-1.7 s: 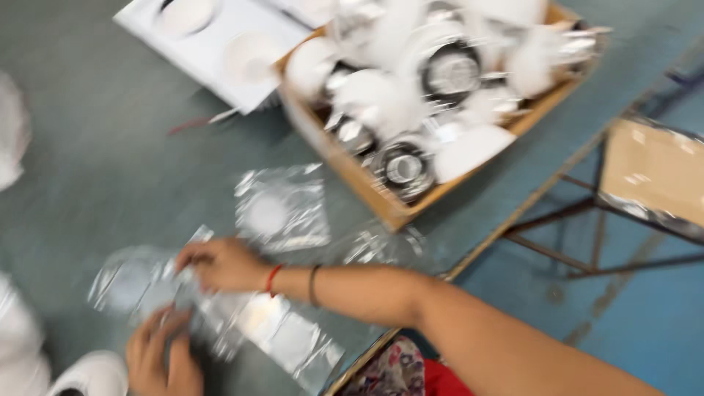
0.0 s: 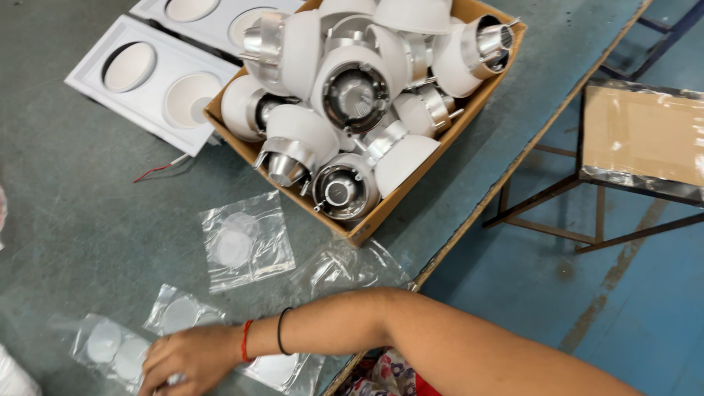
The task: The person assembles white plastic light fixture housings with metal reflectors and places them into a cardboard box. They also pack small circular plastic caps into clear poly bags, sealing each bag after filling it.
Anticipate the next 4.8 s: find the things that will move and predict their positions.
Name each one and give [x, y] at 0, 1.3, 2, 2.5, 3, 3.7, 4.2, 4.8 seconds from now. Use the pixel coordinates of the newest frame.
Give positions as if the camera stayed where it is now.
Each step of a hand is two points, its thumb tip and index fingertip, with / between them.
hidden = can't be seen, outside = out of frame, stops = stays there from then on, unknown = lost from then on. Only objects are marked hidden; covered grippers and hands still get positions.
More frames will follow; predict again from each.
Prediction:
clear plastic sleeve bag: [119, 354] [159, 346] [154, 358] [164, 352] [159, 360] [190, 350] [190, 356] [204, 362]
stack of translucent round plastic caps: hidden [162, 364] [175, 355] [165, 325] [159, 366] [168, 328] [162, 329] [153, 356]
right hand: outside [194, 369]/[171, 358] [161, 337]/[163, 342] [156, 316]/[151, 314] [175, 351]/[161, 347] [156, 310]/[159, 314] [160, 311]/[139, 312] [178, 346]/[156, 348]

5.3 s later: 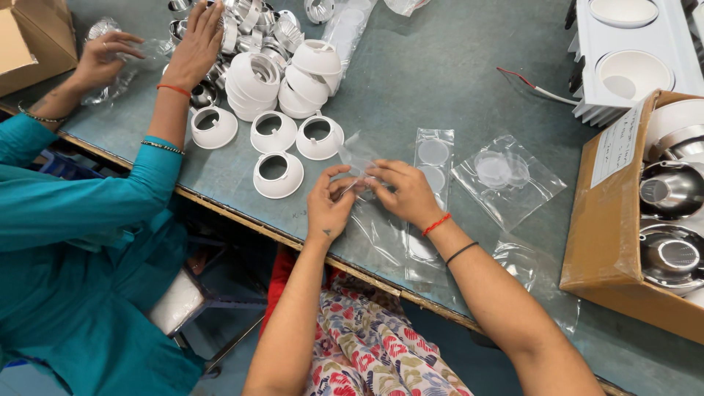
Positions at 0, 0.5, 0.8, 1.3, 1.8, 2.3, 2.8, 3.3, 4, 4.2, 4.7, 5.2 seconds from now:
clear plastic sleeve bag: [372, 198] [367, 201] [367, 200] [362, 212] [374, 216] [372, 194] [369, 201] [399, 231] [404, 263] [392, 272] [444, 339] [514, 318]
stack of translucent round plastic caps: [363, 176] [399, 146] [376, 157] [365, 172] [369, 166] [510, 156] [509, 172] stops
cardboard box of light housings: [641, 209] [641, 209] [641, 209] [641, 209] [641, 209] [641, 209] [641, 209] [641, 209] [641, 209] [641, 209] [641, 209] outside
left hand: [353, 185]/[350, 162] [349, 179]/[341, 160] [353, 173]/[343, 165] [348, 169]/[352, 173] [356, 176]/[362, 183] [347, 174]/[352, 180] [342, 169]/[343, 162] [383, 217]/[382, 190] [380, 211]/[389, 206] [365, 223]/[381, 222] [417, 323]/[423, 282] [494, 298]/[504, 256]
right hand: [368, 181]/[369, 168] [405, 141]/[406, 144] [382, 165]/[388, 162] [372, 178]/[378, 170] [379, 160]/[377, 157] [516, 137]/[520, 141] [400, 218]/[405, 155] [414, 211]/[430, 178] [443, 232]/[431, 227] [450, 252]/[432, 249] [479, 336]/[474, 306] [606, 261]/[651, 284]

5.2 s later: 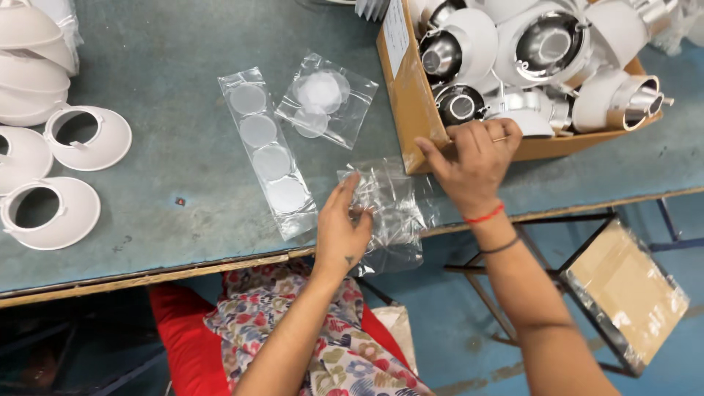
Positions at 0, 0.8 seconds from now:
clear plastic sleeve bag: [383, 218] [406, 189]
cardboard box of light housings: [517, 77] [495, 64]
left hand: [364, 210]/[355, 171] [326, 203]/[312, 177]

